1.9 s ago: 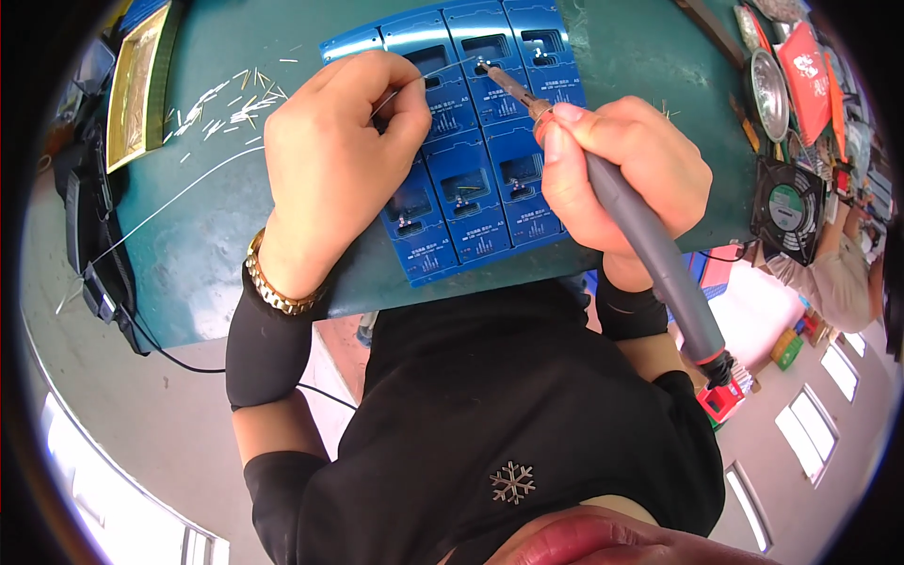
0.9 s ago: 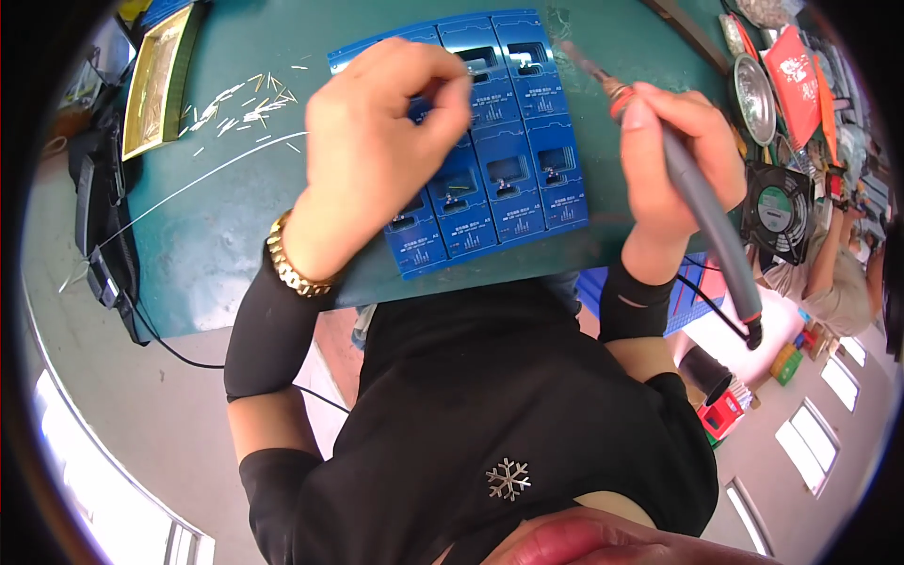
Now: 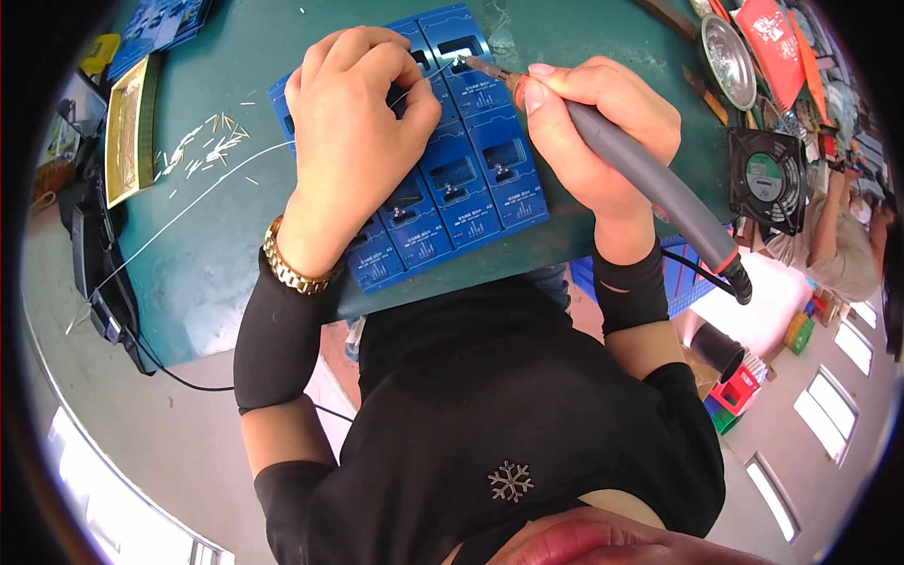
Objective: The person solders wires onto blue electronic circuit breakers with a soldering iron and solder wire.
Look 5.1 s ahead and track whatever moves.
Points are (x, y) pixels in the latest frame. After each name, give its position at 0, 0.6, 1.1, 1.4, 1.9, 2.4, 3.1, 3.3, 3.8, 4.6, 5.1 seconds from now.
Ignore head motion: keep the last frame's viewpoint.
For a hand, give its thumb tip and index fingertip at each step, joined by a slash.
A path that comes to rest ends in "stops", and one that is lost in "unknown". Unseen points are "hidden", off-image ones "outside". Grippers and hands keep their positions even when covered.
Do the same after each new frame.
grey soldering iron: (619, 153) (606, 161) (615, 160) (600, 162) (615, 165) (620, 159) (780, 163) (747, 174) (651, 165) (594, 175) (601, 218)
thin silver solder wire: (240, 165) (242, 166) (243, 162) (247, 161) (244, 166) (241, 161) (201, 206) (193, 246) (189, 206) (245, 151) (204, 282)
blue circuit board panel: (441, 148) (432, 153) (426, 160) (427, 163) (424, 154) (430, 161) (412, 153) (412, 153) (412, 153) (423, 148) (409, 163)
left hand: (411, 84)/(404, 88) (412, 78)/(405, 75) (413, 86)/(409, 84) (416, 84)/(408, 81) (416, 81)/(408, 80) (429, 73)/(426, 69) (344, 84)/(339, 75) (323, 174)/(324, 172) (367, 111)/(361, 105) (410, 76)/(402, 70) (329, 206)/(318, 209)
right hand: (526, 86)/(540, 85) (512, 92)/(525, 88) (528, 94)/(541, 90) (516, 97)/(524, 93) (527, 99)/(539, 90) (526, 89)/(541, 84) (763, 84)/(773, 84) (723, 113)/(734, 97) (567, 88)/(585, 76) (512, 103)/(524, 100) (539, 183)/(563, 140)

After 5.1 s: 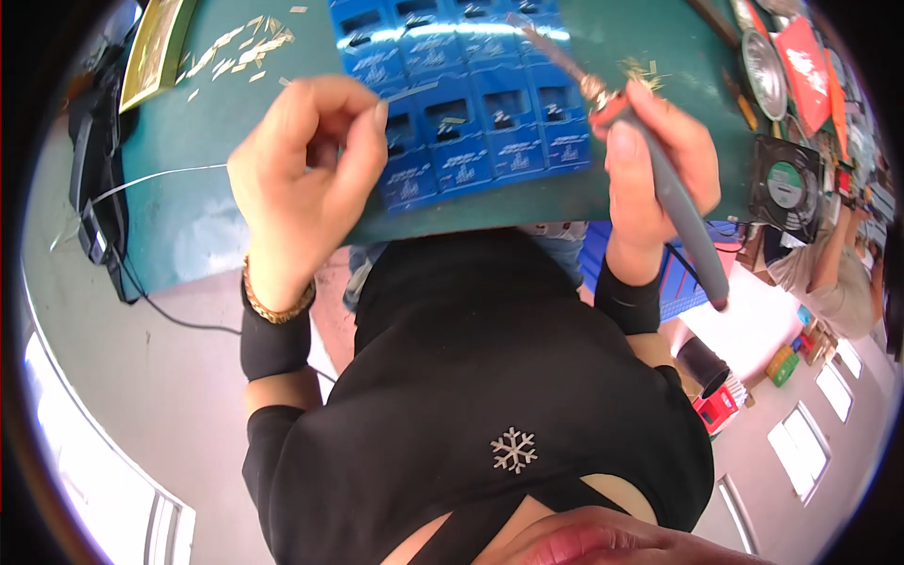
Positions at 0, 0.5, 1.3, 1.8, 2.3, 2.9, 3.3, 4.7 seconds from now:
grey soldering iron: (657, 167) (529, 253) (504, 274) (509, 277) (509, 276) (520, 269) (516, 274) (625, 201)
thin silver solder wire: (212, 168) (204, 189) (212, 193) (215, 194) (218, 197) (217, 198) (218, 194) (234, 206)
left hand: (373, 109)/(363, 106) (353, 176)/(347, 181) (360, 174)/(356, 177) (366, 169)/(358, 174) (363, 172)/(356, 174) (369, 174)/(360, 178) (374, 166)/(366, 172) (375, 174)/(368, 180)
right hand: (601, 123)/(629, 87) (461, 195)/(474, 190) (448, 210)/(463, 213) (459, 213)/(468, 214) (452, 213)/(456, 209) (477, 211)/(477, 197) (457, 212)/(464, 204) (558, 144)/(574, 107)

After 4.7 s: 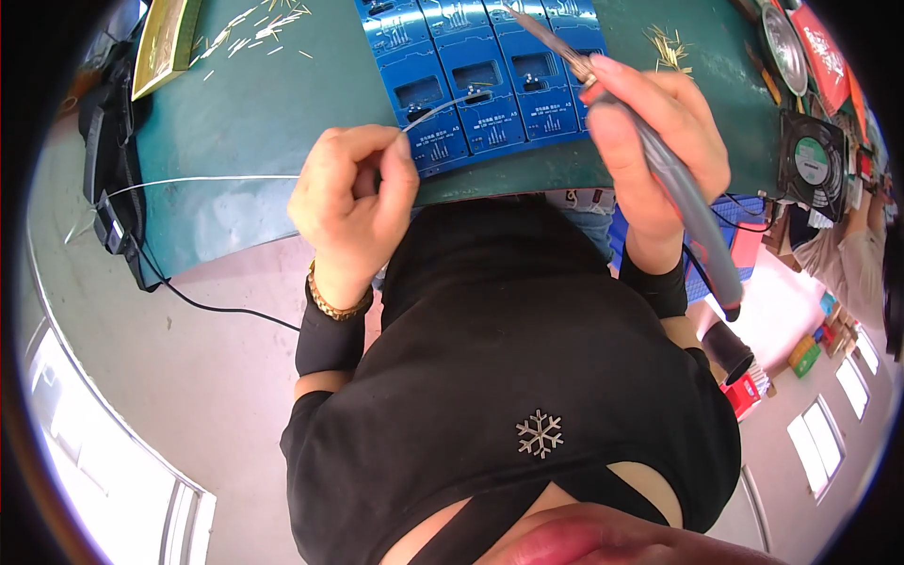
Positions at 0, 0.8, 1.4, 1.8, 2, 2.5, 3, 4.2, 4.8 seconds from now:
grey soldering iron: (658, 158) (600, 214) (593, 229) (589, 242) (584, 243) (604, 236) (605, 231) (642, 218) (653, 220)
thin silver solder wire: (254, 177) (259, 178) (260, 177) (266, 177) (266, 176) (269, 176) (266, 168) (293, 130) (300, 128)
left hand: (400, 140)/(393, 145) (404, 141)/(397, 145) (404, 143)/(397, 147) (402, 144)/(396, 148) (404, 143)/(397, 147) (413, 140)/(406, 144) (411, 133)/(405, 133) (461, 109)/(463, 106) unknown
right hand: (587, 103)/(601, 62) (533, 143)/(549, 140) (541, 164)/(541, 158) (526, 167)/(533, 169) (523, 168)/(533, 171) (550, 167)/(545, 155) (551, 158)/(553, 156) (582, 142)/(593, 145) (608, 155)/(613, 142)

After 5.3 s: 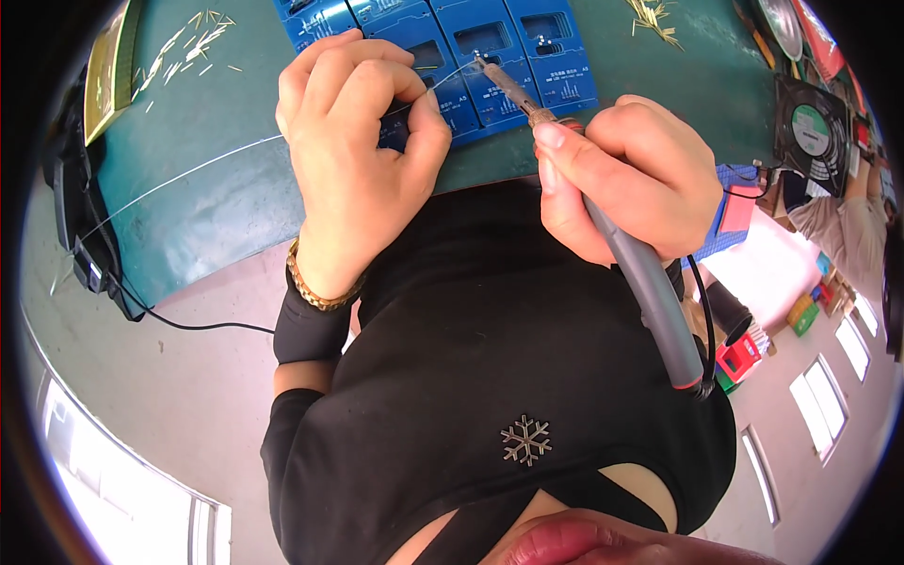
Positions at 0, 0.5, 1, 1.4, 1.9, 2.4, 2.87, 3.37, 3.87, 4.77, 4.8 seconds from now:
grey soldering iron: (613, 233) (633, 218) (657, 205) (640, 211) (615, 215) (705, 204) (669, 203) (678, 201) (689, 198) (680, 203) (677, 201)
thin silver solder wire: (240, 150) (247, 141) (245, 145) (245, 143) (243, 139) (276, 99) (282, 95) stops
blue circuit board panel: (431, 23) (434, 23) (437, 21) (438, 19) (434, 21) (509, 28) (500, 23) stops
left hand: (409, 100)/(412, 90) (419, 91)/(424, 81) (417, 91)/(417, 87) (417, 91)/(417, 87) (416, 91)/(419, 87) (482, 57)/(491, 49) (481, 57)/(485, 49) (490, 58)/(495, 50) (486, 56)/(490, 51) stops
right hand: (548, 150)/(552, 151) (565, 135)/(575, 130) (590, 134)/(596, 117) (567, 129)/(572, 118) (556, 136)/(561, 130) (643, 120)/(663, 104) (604, 118)/(619, 116) unknown

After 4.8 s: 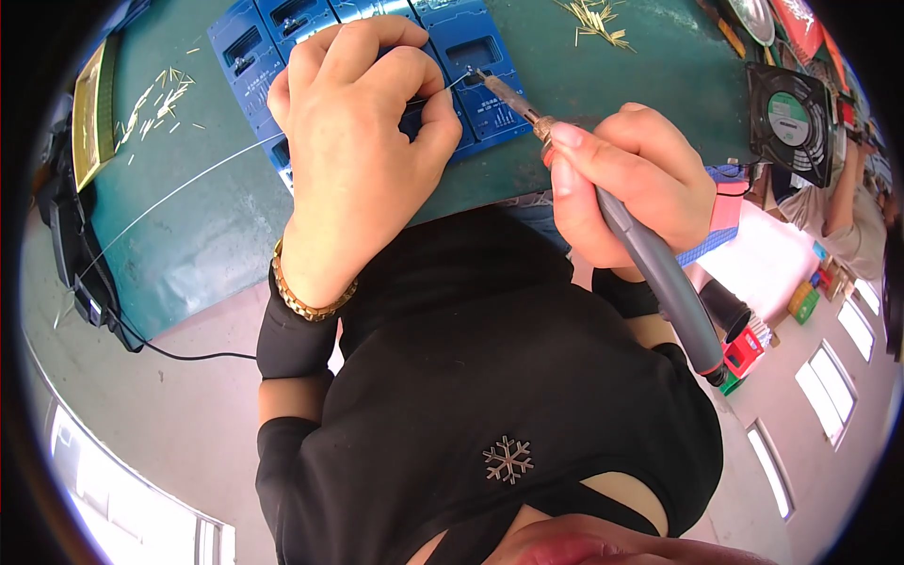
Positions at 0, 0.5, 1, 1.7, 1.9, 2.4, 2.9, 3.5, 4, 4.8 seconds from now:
grey soldering iron: (620, 220) (605, 239) (624, 221) (617, 231) (623, 220) (614, 240) (803, 88) (781, 51) stops
thin silver solder wire: (237, 154) (237, 158) (237, 154) (238, 150) (237, 163) (237, 164) (125, 230) (155, 149) stops
blue circuit board panel: (431, 49) (430, 49) (445, 44) (457, 40) (441, 53) (437, 56) (372, 63) (375, 62) (379, 75) (394, 97)
left hand: (422, 95)/(423, 94) (419, 94)/(419, 94) (434, 91)/(436, 80) (439, 88)/(446, 77) (433, 107)/(436, 96) (429, 110)/(435, 100) (187, 59)/(182, 60) (256, 2)/outside (308, 2)/outside outside
right hand: (551, 145)/(557, 145) (536, 163)/(543, 162) (558, 145)/(560, 147) (550, 165)/(549, 161) (559, 159)/(563, 146) (553, 172)/(548, 170) (799, 55)/(800, 48) unknown

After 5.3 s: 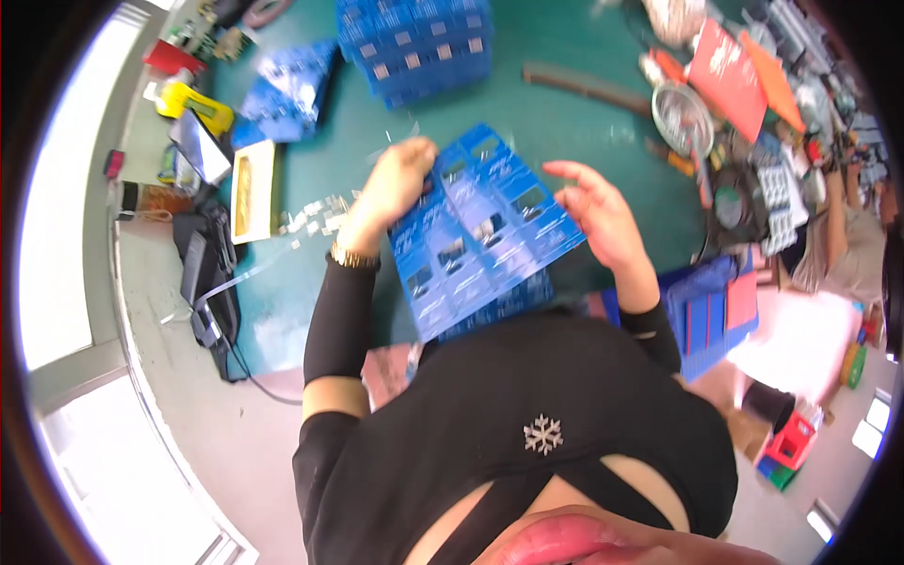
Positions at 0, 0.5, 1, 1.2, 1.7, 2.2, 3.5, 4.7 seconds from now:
blue circuit board panel: (480, 229) (370, 186) outside outside (396, 5) (327, 13) outside outside
left hand: (431, 149)/(436, 159) (419, 177)/(490, 228) (364, 177)/(378, 176) (389, 204)/(403, 209) (211, 59)/(243, 42) (242, 24)/(275, 0) (348, 15)/(343, 15) (331, 97)/(299, 79)
right hand: (565, 190)/(547, 167) (515, 177)/(499, 165) outside outside outside outside outside outside

